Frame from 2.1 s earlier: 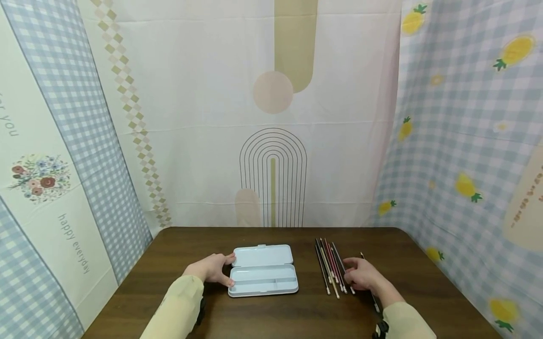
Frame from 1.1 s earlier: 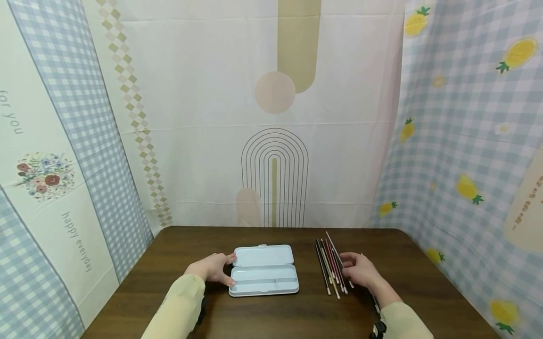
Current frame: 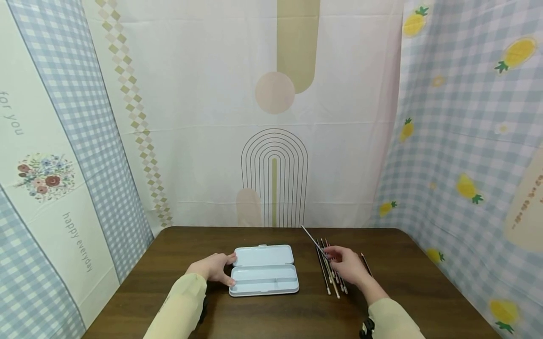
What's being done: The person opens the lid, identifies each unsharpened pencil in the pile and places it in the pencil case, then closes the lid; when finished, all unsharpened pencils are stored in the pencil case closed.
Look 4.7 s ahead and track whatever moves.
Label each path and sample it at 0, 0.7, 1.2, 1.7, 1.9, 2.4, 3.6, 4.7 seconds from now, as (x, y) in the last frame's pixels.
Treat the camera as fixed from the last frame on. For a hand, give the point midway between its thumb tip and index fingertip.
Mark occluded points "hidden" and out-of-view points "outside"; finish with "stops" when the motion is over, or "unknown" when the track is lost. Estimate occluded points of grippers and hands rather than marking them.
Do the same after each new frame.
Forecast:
gray unsharpened pencil: (320, 249) (303, 251) (291, 256) (281, 258) (278, 259) (270, 261) (262, 272) (261, 278)
right hand: (329, 257) (314, 260) (302, 262) (293, 263) (290, 263) (283, 266) (278, 271) (279, 271)

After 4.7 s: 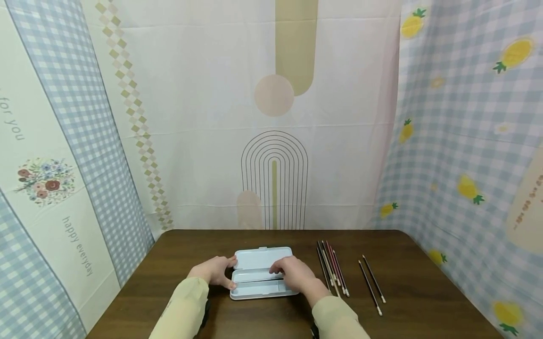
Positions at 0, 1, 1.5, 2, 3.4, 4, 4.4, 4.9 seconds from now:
right hand: (280, 274) (287, 271) (296, 265) (330, 261) (342, 268) (339, 270) (338, 275) (339, 277)

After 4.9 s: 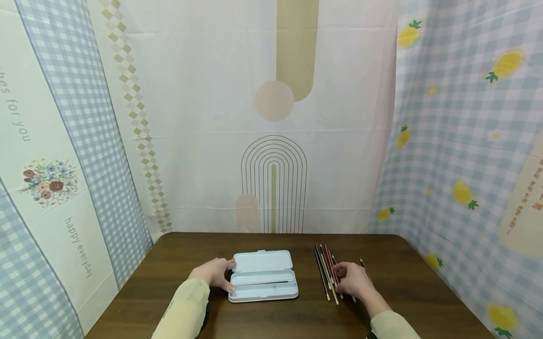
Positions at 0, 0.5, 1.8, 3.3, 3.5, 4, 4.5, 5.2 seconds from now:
red striped unsharpened pencil: (333, 268) (333, 269) (333, 260) (313, 252) (311, 253) (304, 253) (295, 254) (273, 262)
right hand: (337, 280) (339, 279) (340, 264) (318, 260) (315, 260) (309, 262) (301, 263) (286, 267)

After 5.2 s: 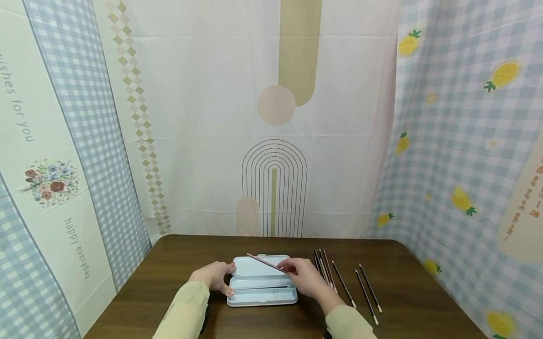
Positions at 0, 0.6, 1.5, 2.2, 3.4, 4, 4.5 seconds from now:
red striped unsharpened pencil: (272, 266) (259, 277) (261, 280) (259, 279) (259, 284) stops
right hand: (285, 271) (278, 278) (276, 280) (276, 280) (275, 282) (279, 277) (288, 272)

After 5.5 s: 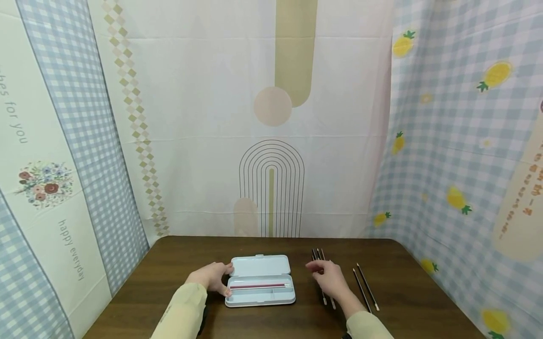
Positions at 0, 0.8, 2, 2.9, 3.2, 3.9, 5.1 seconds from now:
red unsharpened pencil: (326, 274) (326, 274) (326, 274) (326, 272) (327, 272) (326, 268) (331, 257)
right hand: (312, 270) (327, 274) (331, 282) (332, 283) (332, 282) (333, 279) (331, 268)

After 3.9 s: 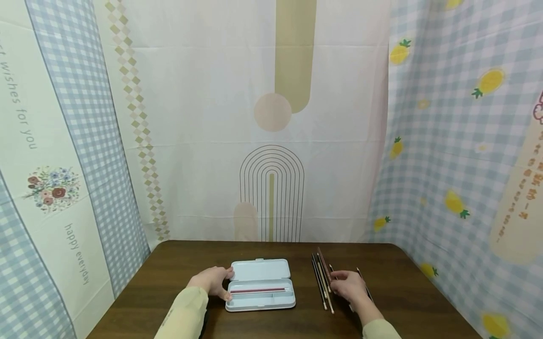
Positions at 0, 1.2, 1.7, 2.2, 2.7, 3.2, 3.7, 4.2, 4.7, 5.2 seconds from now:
red unsharpened pencil: (326, 269) (331, 258) (324, 257) (319, 255) (314, 257) (310, 258) (306, 259) (290, 264) (273, 272) (265, 279)
right hand: (333, 280) (331, 270) (326, 270) (324, 270) (319, 270) (316, 271) (312, 271) (302, 275) (292, 279) (286, 283)

